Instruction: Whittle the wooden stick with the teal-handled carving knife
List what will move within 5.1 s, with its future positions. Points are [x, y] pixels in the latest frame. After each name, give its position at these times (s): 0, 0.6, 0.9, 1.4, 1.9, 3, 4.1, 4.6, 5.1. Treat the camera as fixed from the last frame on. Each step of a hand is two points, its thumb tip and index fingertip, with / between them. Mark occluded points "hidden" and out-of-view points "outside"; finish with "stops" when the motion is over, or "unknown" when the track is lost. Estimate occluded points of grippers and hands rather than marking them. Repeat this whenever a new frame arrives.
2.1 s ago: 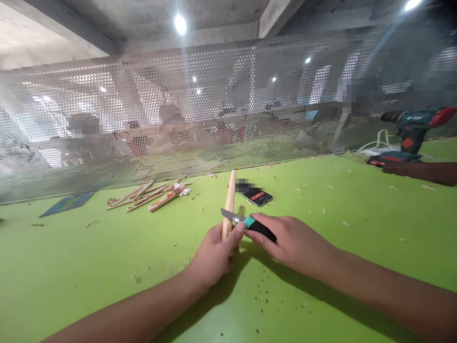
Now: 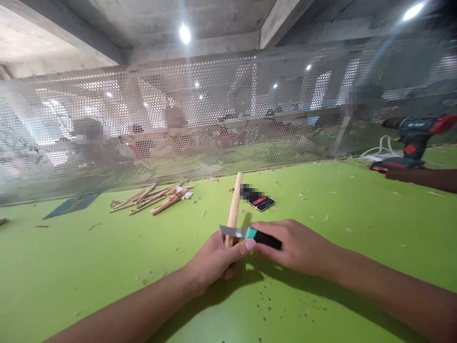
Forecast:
teal and black carving knife: [251, 234] [249, 243] [251, 225] [253, 244] [250, 235] [256, 219] [251, 225] [251, 221] [278, 184]
left hand: [260, 242]/[243, 251] [262, 254]/[239, 251] [252, 234]/[235, 250] [262, 250]/[242, 253] [255, 235]/[234, 251] [257, 242]/[241, 240] [253, 233]/[240, 239] [251, 231]/[241, 240] [254, 236]/[241, 245]
right hand: [250, 245]/[254, 244] [251, 255]/[248, 243] [252, 234]/[251, 227] [251, 257]/[256, 252] [252, 245]/[249, 234] [256, 227]/[260, 230] [248, 235]/[254, 237] [251, 232]/[253, 228] [271, 197]/[272, 200]

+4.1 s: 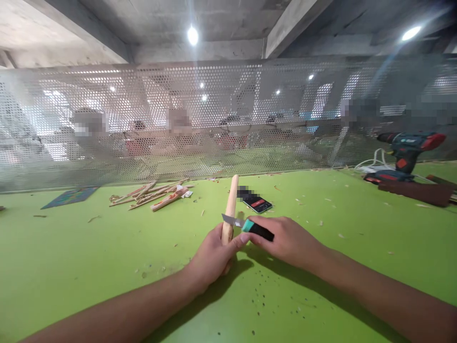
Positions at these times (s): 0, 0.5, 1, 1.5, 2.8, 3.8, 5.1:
pale wooden stick: [230, 215] [231, 216] [235, 218] [232, 219] [236, 219] [235, 221] [239, 228]
teal and black carving knife: [248, 226] [248, 222] [276, 188] [251, 228] [282, 184] [271, 193] [268, 196]
left hand: [250, 232]/[237, 238] [249, 231]/[238, 240] [251, 236]/[238, 244] [247, 235]/[238, 243] [243, 245]/[236, 247] [244, 250]/[233, 246] [251, 251]/[241, 263]
right hand: [245, 235]/[250, 237] [248, 232]/[250, 229] [268, 200]/[269, 203] [249, 237]/[253, 237] [276, 191]/[276, 195] [266, 200]/[265, 199] [267, 203]/[267, 207]

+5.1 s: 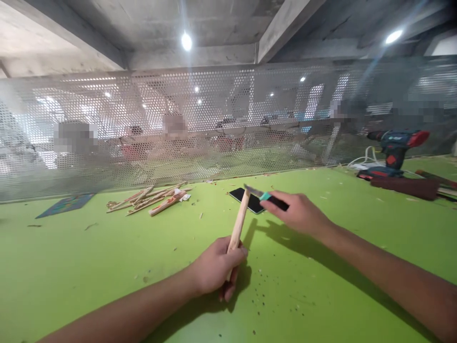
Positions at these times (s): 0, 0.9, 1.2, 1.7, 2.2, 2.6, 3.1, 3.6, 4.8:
teal and black carving knife: [266, 196] [249, 229] [262, 199] [253, 217] [251, 225] [256, 214] [268, 198] [258, 224] [257, 220]
left hand: [251, 252]/[241, 264] [243, 247]/[234, 264] [249, 256]/[238, 269] [247, 256]/[238, 270] [247, 251]/[237, 263] [247, 256]/[237, 264] [249, 257]/[239, 262] stops
right hand: [265, 204]/[265, 207] [244, 242]/[254, 245] [262, 205]/[262, 212] [250, 226]/[256, 231] [247, 233]/[256, 241] [254, 219]/[260, 225] [264, 204]/[267, 213] [254, 233]/[265, 238] [252, 229]/[266, 238]

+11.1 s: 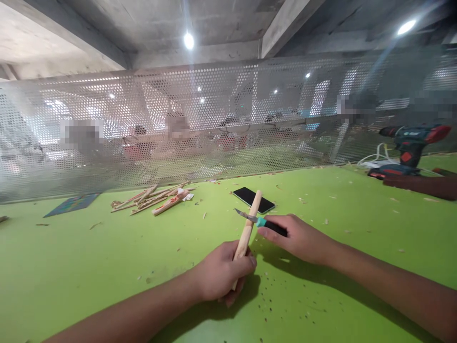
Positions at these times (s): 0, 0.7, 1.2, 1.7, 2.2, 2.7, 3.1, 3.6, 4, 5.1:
teal and black carving knife: [261, 222] [260, 224] [258, 231] [258, 230] [263, 216] [261, 225] [260, 223] [257, 232] [285, 187] [262, 212]
right hand: [254, 229]/[263, 239] [253, 233]/[260, 239] [252, 242]/[265, 250] [253, 238]/[257, 243] [256, 226]/[263, 234] [253, 234]/[264, 242] [254, 234]/[266, 243] [253, 244]/[265, 250] [276, 194]/[282, 207] [257, 226]/[266, 230]

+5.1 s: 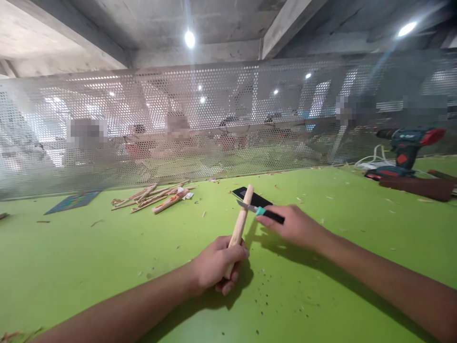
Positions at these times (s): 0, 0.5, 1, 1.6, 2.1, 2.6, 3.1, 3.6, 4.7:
teal and black carving knife: [261, 212] [260, 219] [256, 230] [264, 208] [254, 235] [274, 197] [264, 214] [259, 231] [262, 218]
left hand: [251, 254]/[241, 266] [253, 253]/[242, 268] [250, 251]/[240, 265] [245, 228]/[242, 254] [256, 243]/[245, 241] [257, 245]/[247, 254] [263, 252]/[248, 254] [260, 247]/[246, 249] [256, 253]/[246, 246]
right hand: [256, 224]/[265, 229] [256, 229]/[265, 236] [251, 244]/[264, 247] [258, 214]/[268, 227] [250, 248]/[265, 251] [269, 204]/[277, 214] [259, 222]/[271, 231] [255, 244]/[272, 246] [258, 225]/[269, 232]

